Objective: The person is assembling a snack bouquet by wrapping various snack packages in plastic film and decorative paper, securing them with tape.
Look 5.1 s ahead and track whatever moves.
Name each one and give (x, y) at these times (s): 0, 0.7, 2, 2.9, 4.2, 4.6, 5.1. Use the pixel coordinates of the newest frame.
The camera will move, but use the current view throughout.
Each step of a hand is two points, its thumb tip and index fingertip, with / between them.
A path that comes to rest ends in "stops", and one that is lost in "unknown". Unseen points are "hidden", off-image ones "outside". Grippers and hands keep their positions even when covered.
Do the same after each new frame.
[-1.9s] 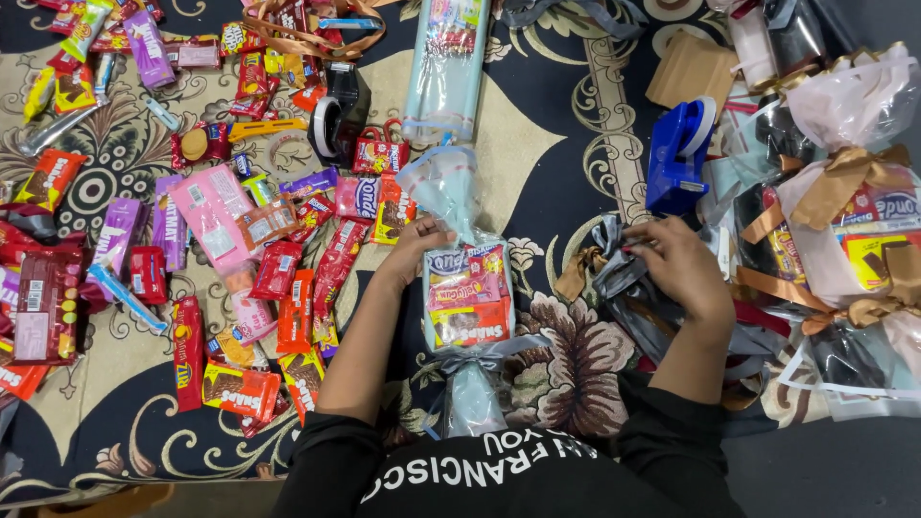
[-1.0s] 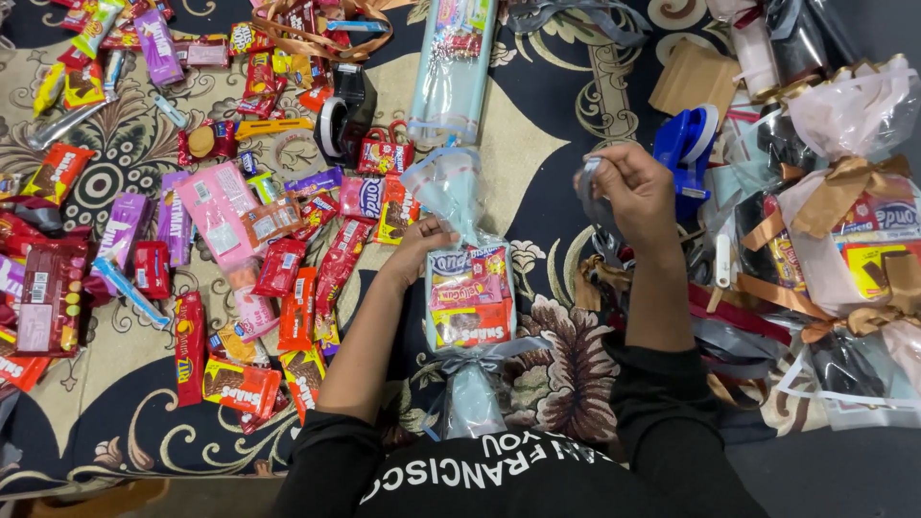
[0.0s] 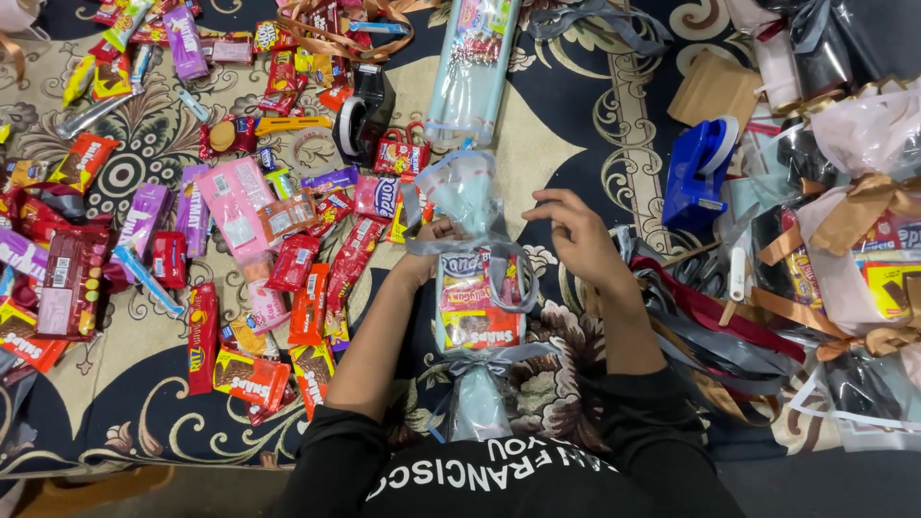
grey satin ribbon: (482, 248) (448, 233) (482, 247) (466, 236) (463, 231) (451, 220) (506, 256)
left hand: (467, 238)/(464, 231) (473, 238)/(469, 238) (468, 241)/(460, 241) (481, 240)/(475, 222) (488, 245)/(469, 225) (491, 245)/(478, 236) (490, 250)/(483, 234)
right hand: (558, 228)/(524, 222) (471, 231)/(475, 239) (506, 232)/(510, 239) (486, 227)/(484, 218) (516, 133)/(528, 120) (409, 190)/(416, 184) (595, 282)/(587, 279)

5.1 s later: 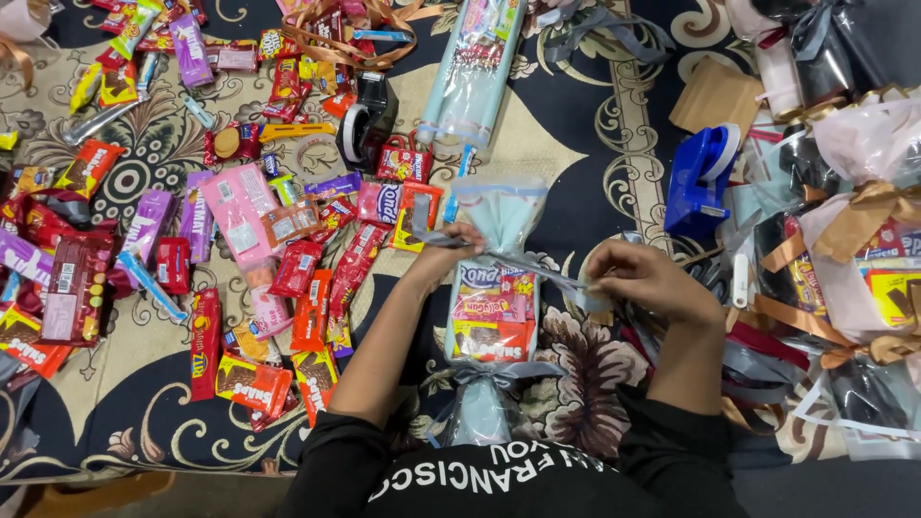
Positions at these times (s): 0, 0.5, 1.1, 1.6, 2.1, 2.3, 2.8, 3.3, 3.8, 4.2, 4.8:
candy-shaped snack bouquet in light blue paper and clear film: (492, 309) (492, 305) (497, 297) (510, 302) (510, 303) (506, 304) (502, 302) (498, 300) (488, 303) stops
grey satin ribbon: (507, 259) (521, 264) (540, 245) (497, 235) (465, 237) (447, 259) (459, 245) (454, 250) (462, 245) (438, 251) (455, 267)
left hand: (491, 253)/(483, 237) (459, 230)/(467, 217) (449, 209)/(462, 209) (484, 211)/(494, 208) (467, 229)/(471, 229) (478, 247)/(472, 261) (456, 246)/(470, 260) (434, 248)/(452, 265) (475, 229)/(488, 249) (444, 229)/(460, 255) (462, 278)/(472, 286)
right hand: (595, 284)/(587, 281) (613, 291)/(602, 289) (623, 241)/(615, 248) (505, 165)/(510, 164) (459, 209)/(457, 209) (453, 241)/(452, 241) (502, 250)/(497, 244) (515, 229)/(498, 232) (480, 269)/(485, 253) (469, 266)/(473, 257) (478, 267)/(473, 248)

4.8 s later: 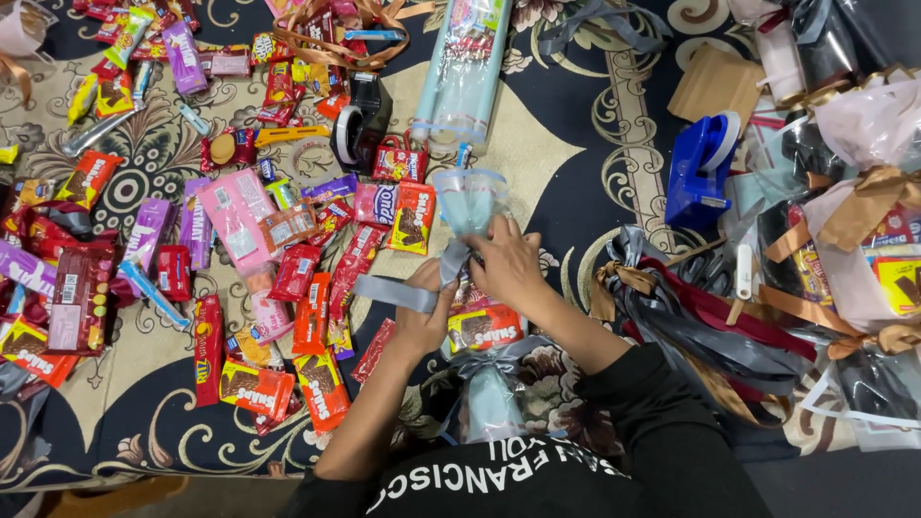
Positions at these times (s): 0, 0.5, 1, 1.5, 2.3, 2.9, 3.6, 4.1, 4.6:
grey satin ribbon: (449, 265) (444, 245) (473, 255) (463, 250) (460, 241) (471, 243) (484, 241) stops
left hand: (453, 277)/(464, 285) (451, 249)/(458, 240) (444, 277)/(474, 272) (461, 231)/(496, 211) (436, 210)/(443, 213) (321, 244)/(328, 251) (458, 198)/(461, 210) (467, 183)/(470, 197) (457, 163)/(450, 149)
right hand: (473, 265)/(468, 245) (465, 266)/(470, 258) (513, 216)/(508, 203) (474, 270)/(494, 265) (483, 260)/(483, 257) (572, 201)/(566, 232) (490, 203)/(500, 201) (508, 179)/(514, 175) (518, 146)/(512, 144)

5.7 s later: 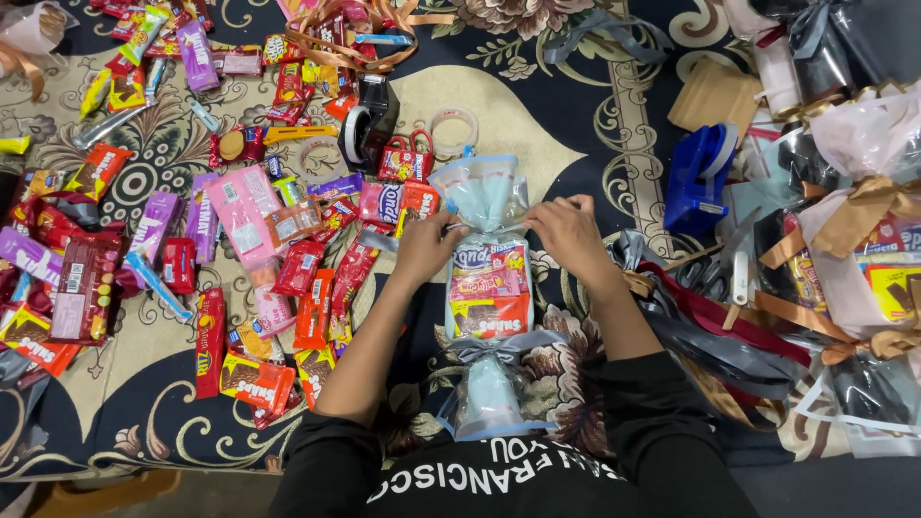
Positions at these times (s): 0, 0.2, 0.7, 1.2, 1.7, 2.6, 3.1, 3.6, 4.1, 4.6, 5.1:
left hand: (465, 231)/(460, 230) (442, 239)/(439, 242) (456, 261)/(449, 262) (461, 272)/(453, 257) (456, 242)/(455, 256) (476, 227)/(476, 225) (485, 230)/(486, 224) (488, 232)/(485, 230) (485, 234)/(484, 232) stops
right hand: (525, 224)/(528, 222) (542, 244)/(546, 245) (533, 256)/(542, 258) (520, 272)/(533, 254) (524, 249)/(525, 248) (476, 242)/(476, 225) (485, 221)/(486, 215) (498, 221)/(506, 204) (492, 220)/(489, 211) (492, 230)/(484, 234) (493, 224)/(497, 231)

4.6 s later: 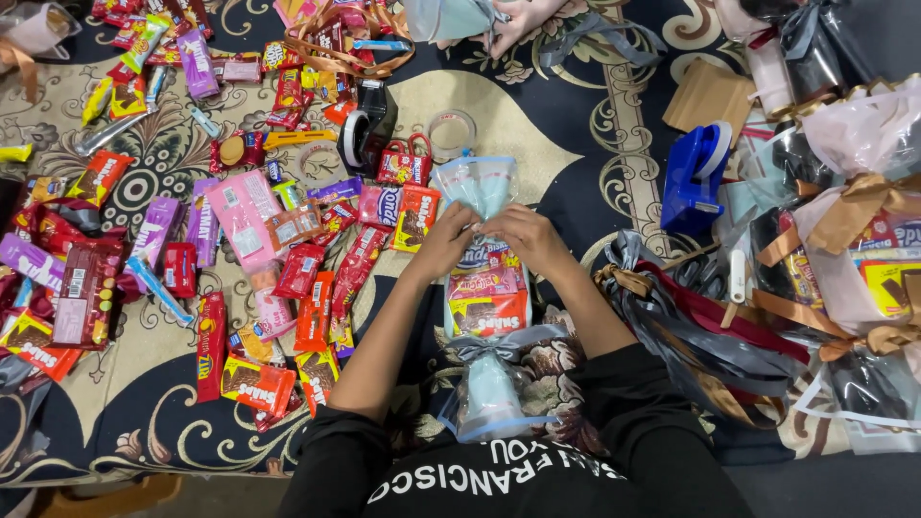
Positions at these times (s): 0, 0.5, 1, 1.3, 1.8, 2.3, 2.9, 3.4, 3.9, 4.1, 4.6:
left hand: (480, 226)/(481, 229) (482, 232)/(476, 233) (473, 222)/(477, 229) (477, 220)/(474, 227) (451, 223)/(448, 231) (446, 229)/(443, 231) (488, 314)/(486, 308) (460, 217)/(454, 219) (466, 242)/(447, 222) (470, 261)/(463, 250) (485, 291)/(494, 277)
right hand: (489, 229)/(481, 232) (490, 223)/(494, 230) (481, 229)/(478, 232) (477, 232)/(480, 234) (509, 229)/(515, 230) (517, 229)/(520, 224) (502, 272)/(506, 274) (504, 227)/(518, 224) (507, 223)/(519, 218) (503, 237)/(520, 234) (506, 266)/(509, 263)

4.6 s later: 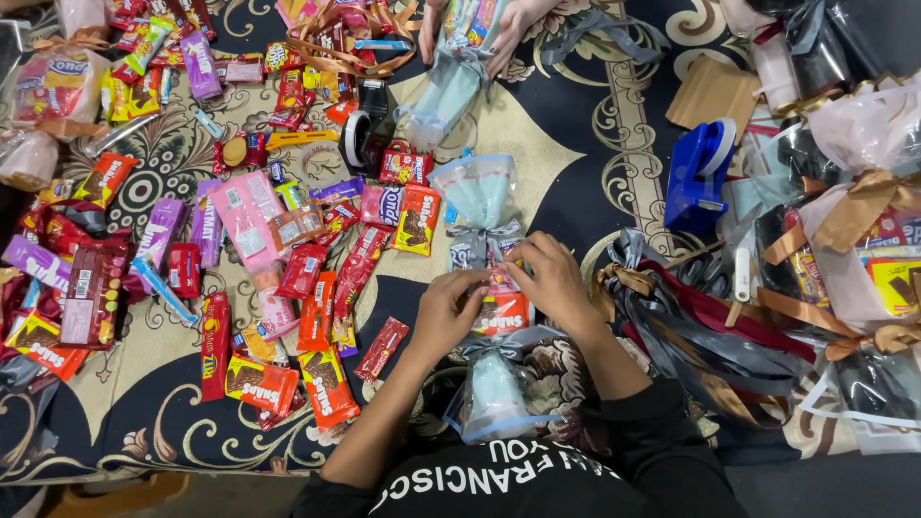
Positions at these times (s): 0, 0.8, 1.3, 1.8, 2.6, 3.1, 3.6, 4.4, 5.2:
left hand: (486, 291)/(495, 278) (455, 264)/(451, 247) (468, 296)/(473, 288) (449, 305)/(456, 307) (461, 301)/(444, 260) (454, 307)/(442, 262) (456, 301)/(439, 260) (446, 301)/(433, 261) (455, 243)/(454, 245)
right hand: (507, 267)/(510, 263) (511, 272)/(510, 258) (532, 272)/(529, 265) (517, 280)/(525, 279) (521, 268)/(525, 259) (517, 271)/(526, 231) (518, 267)/(529, 231) (515, 270)/(522, 234) (521, 264)/(526, 235)

